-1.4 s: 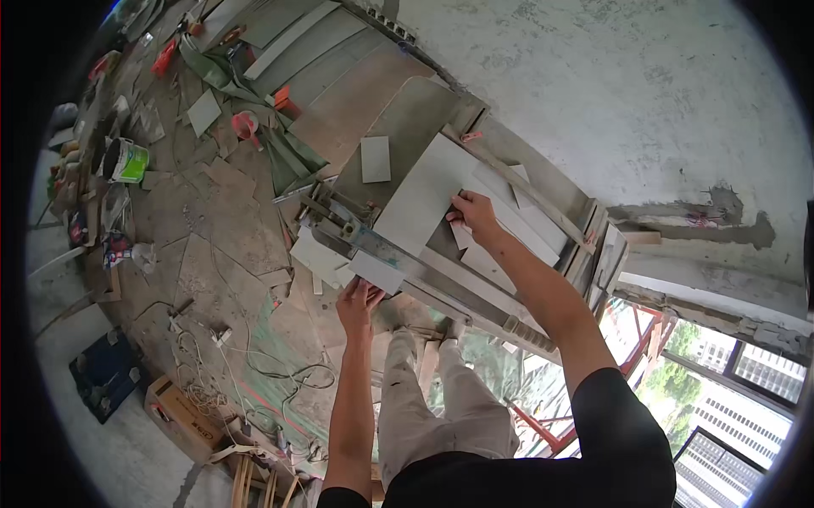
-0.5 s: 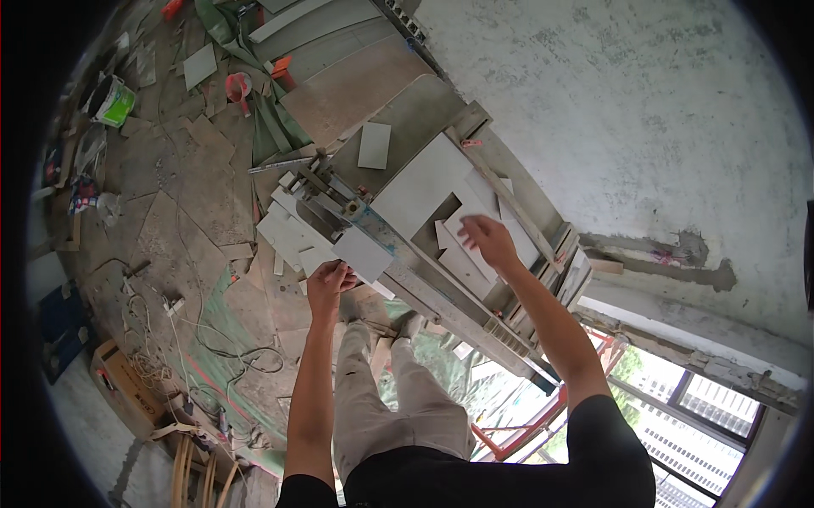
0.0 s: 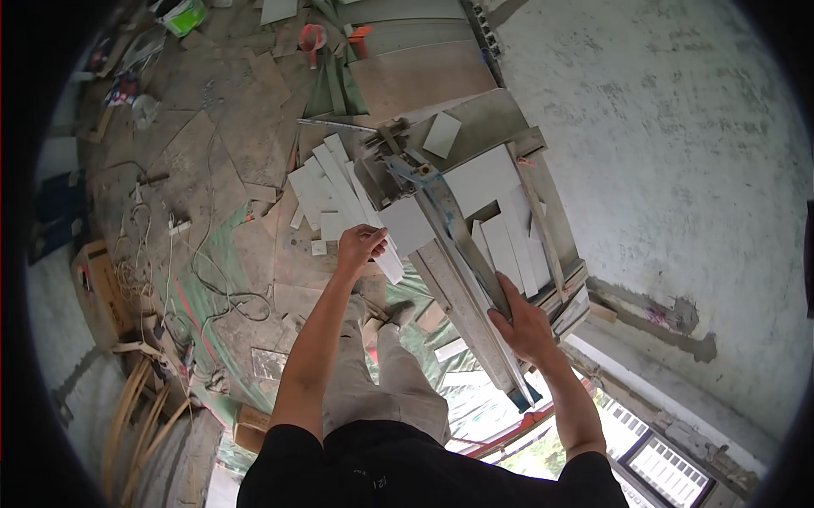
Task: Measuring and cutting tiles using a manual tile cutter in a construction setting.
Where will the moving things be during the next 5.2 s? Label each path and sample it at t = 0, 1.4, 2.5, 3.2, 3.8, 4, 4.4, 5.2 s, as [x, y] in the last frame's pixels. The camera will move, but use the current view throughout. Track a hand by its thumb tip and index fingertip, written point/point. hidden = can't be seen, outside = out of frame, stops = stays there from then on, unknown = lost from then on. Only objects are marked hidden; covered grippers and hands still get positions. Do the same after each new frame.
shorter white rectangular tile: [466, 189] [458, 193] [467, 187] [473, 183] [480, 180] stops
small white tile offcut: hidden hidden hidden [415, 225] [353, 284] [362, 245] [365, 224] hidden
blue tile cutter lever handle: [462, 235] [488, 285] [466, 239] [457, 227] [445, 200] stops
left hand: [383, 230]/[382, 236] [387, 228]/[391, 229] [389, 229]/[394, 230] [399, 232]/[395, 233] [352, 288]/[350, 291] [358, 248]/[354, 251] [360, 227]/[356, 225] [299, 364]/[299, 362]
right hand: [488, 313]/[500, 271] [518, 361]/[524, 336] [498, 317]/[507, 290] [496, 308]/[507, 299] [430, 387]/[428, 375] [433, 399]/[435, 391] [429, 396]/[433, 390] [484, 207]/[478, 211]

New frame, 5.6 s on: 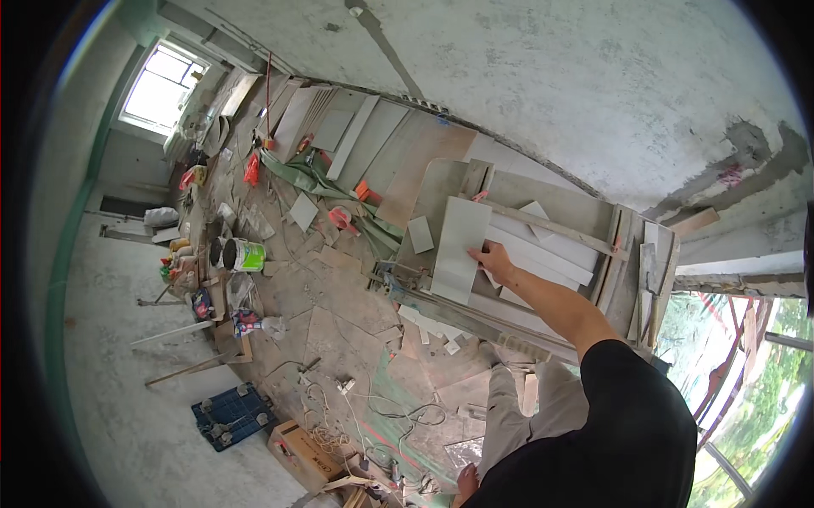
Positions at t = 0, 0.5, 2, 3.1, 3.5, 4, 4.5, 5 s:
shorter white rectangular tile: [460, 249] [699, 281] [654, 455] [670, 442] [683, 454] [682, 464] [675, 461] [674, 465]
long metal rod: hidden hidden [697, 399] [736, 364] [727, 370] stops
left hand: [473, 462]/[472, 459] [459, 407]/[461, 408] [646, 446]/[637, 447] [665, 438]/[656, 439] [670, 457]/[660, 461] [670, 465]/[665, 461] [690, 412]/[688, 402] [709, 396]/[712, 372]
right hand: [468, 250]/[470, 250] [666, 281]/[667, 268] [642, 477]/[645, 479] [713, 418]/[713, 416] [664, 479]/[681, 464] [664, 476]/[680, 470] [660, 470]/[677, 467] [660, 481]/[670, 480]

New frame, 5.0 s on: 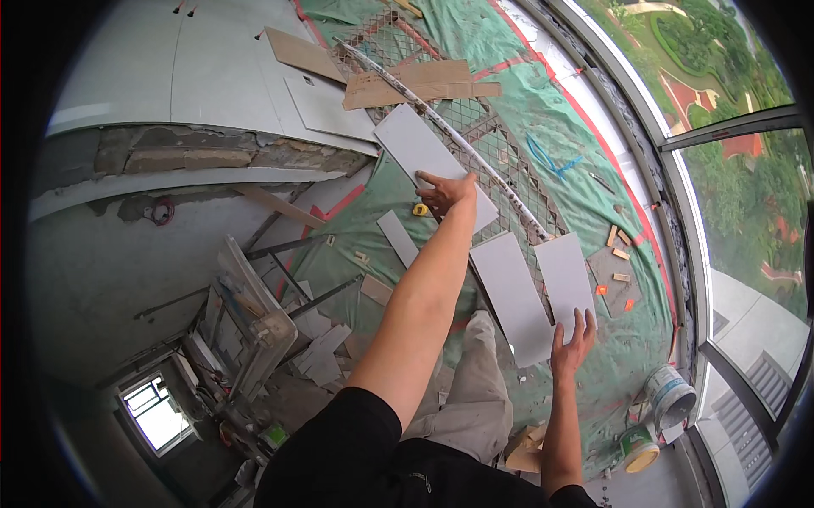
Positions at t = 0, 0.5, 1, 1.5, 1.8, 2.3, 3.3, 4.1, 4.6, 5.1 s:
long white rectangular tile: [430, 163] [401, 206] [315, 393] [311, 441] [285, 431] [260, 417] [237, 372] stops
left hand: [472, 179]/[415, 175] [416, 221]/[392, 206] [339, 408]/[343, 374] [334, 455]/[326, 451] [318, 460]/[323, 451] [285, 435]/[286, 430] [274, 405]/[276, 400] [282, 408]/[285, 404] [282, 406]/[289, 404] [293, 396]/[299, 395]
right hand: [562, 325]/[579, 308] [543, 319]/[549, 309] [349, 373]/[358, 360] [316, 415]/[325, 412] [288, 408]/[295, 406] [266, 398]/[273, 398] [238, 350]/[242, 349] [236, 350]/[241, 348] [232, 349]/[236, 348] [286, 374]/[294, 375]

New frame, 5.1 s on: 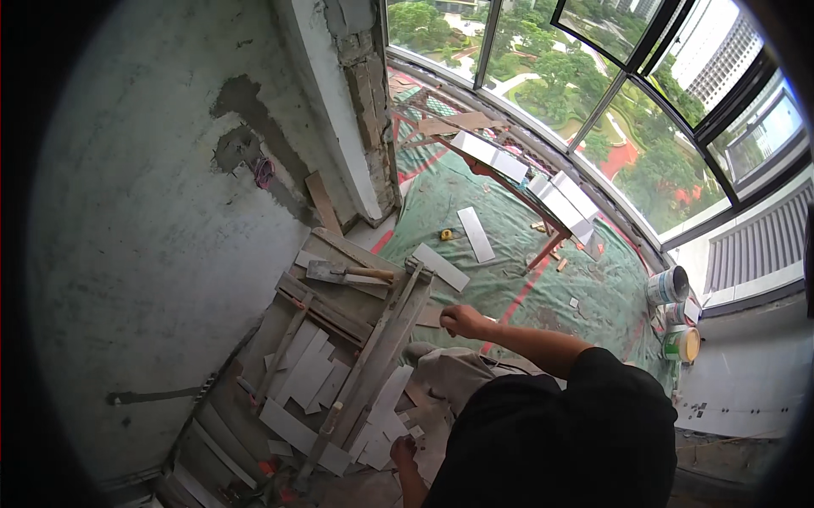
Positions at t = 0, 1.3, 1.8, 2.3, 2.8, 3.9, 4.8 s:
left hand: [398, 434]/[402, 433] [471, 339]/[468, 342] [487, 338]/[479, 344] [497, 353]/[490, 358] [491, 328]/[484, 331] [494, 330]/[488, 335] [460, 415]/[457, 412]
right hand: [441, 321]/[445, 326] [505, 242]/[504, 249] [529, 227]/[531, 232] [527, 180]/[531, 176] [530, 171]/[530, 170] [523, 207]/[523, 206] [494, 254]/[501, 254]

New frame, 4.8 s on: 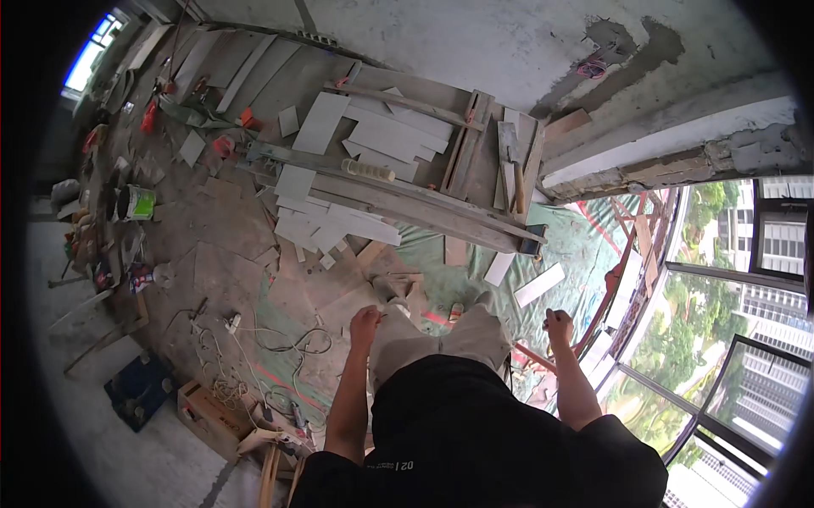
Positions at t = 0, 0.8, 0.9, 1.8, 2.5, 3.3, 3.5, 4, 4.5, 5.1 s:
long white rectangular tile: [312, 140] [314, 141] [314, 139] [371, 315] [615, 351] [630, 314] [620, 310] [619, 310] hidden hidden
left hand: [375, 309]/[376, 305] [293, 201]/[298, 203] [297, 199]/[301, 202] [320, 359]/[324, 352] [553, 302]/[547, 301] [457, 304]/[446, 296] [460, 340]/[451, 331] [439, 351]/[432, 345] [352, 305]/[353, 302] [331, 132]/[336, 115]
right hand: [548, 311]/[548, 318] [496, 280]/[496, 285] [503, 277]/[502, 282] [488, 315]/[489, 319] [585, 365]/[576, 360] [600, 336]/[594, 332] [597, 338]/[583, 340] [591, 335]/[587, 336] [567, 278]/[561, 285] [453, 145]/[456, 151]

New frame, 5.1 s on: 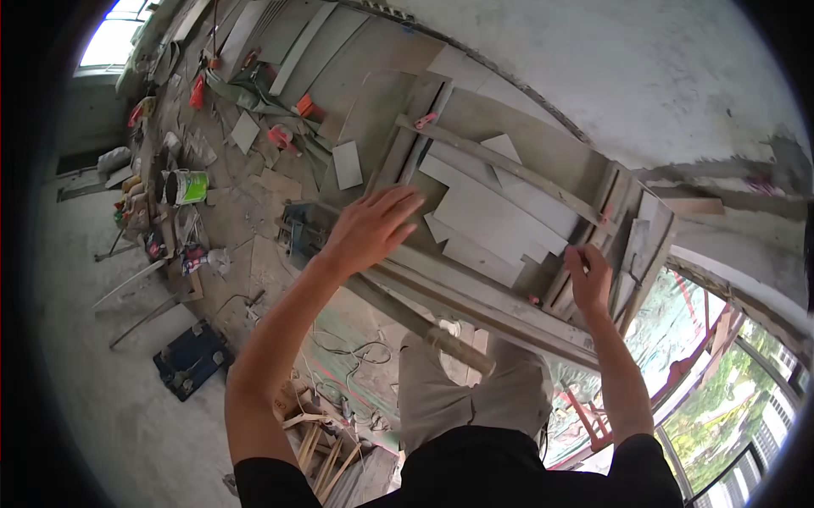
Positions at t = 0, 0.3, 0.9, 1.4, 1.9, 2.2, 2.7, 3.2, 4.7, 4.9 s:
metal guide bar with red knobs: [506, 165] [506, 165] [492, 162] [494, 164] [494, 161] [496, 157] [503, 162] [497, 163] [490, 160] [490, 160]
left hand: [408, 230]/[416, 202] [448, 201]/[468, 165] [455, 194]/[463, 176] [456, 195]/[462, 181] [454, 188]/[461, 176] [453, 186]/[460, 175] [454, 187]/[474, 160] stops
right hand: [575, 256]/[575, 259] [494, 139]/[496, 140] [425, 130]/[439, 121] [433, 141]/[437, 125] [432, 138]/[438, 126] [427, 135]/[438, 122] [481, 60]/[496, 79] [465, 73]/[487, 88] [457, 81]/[479, 96] [458, 71]/[481, 85]

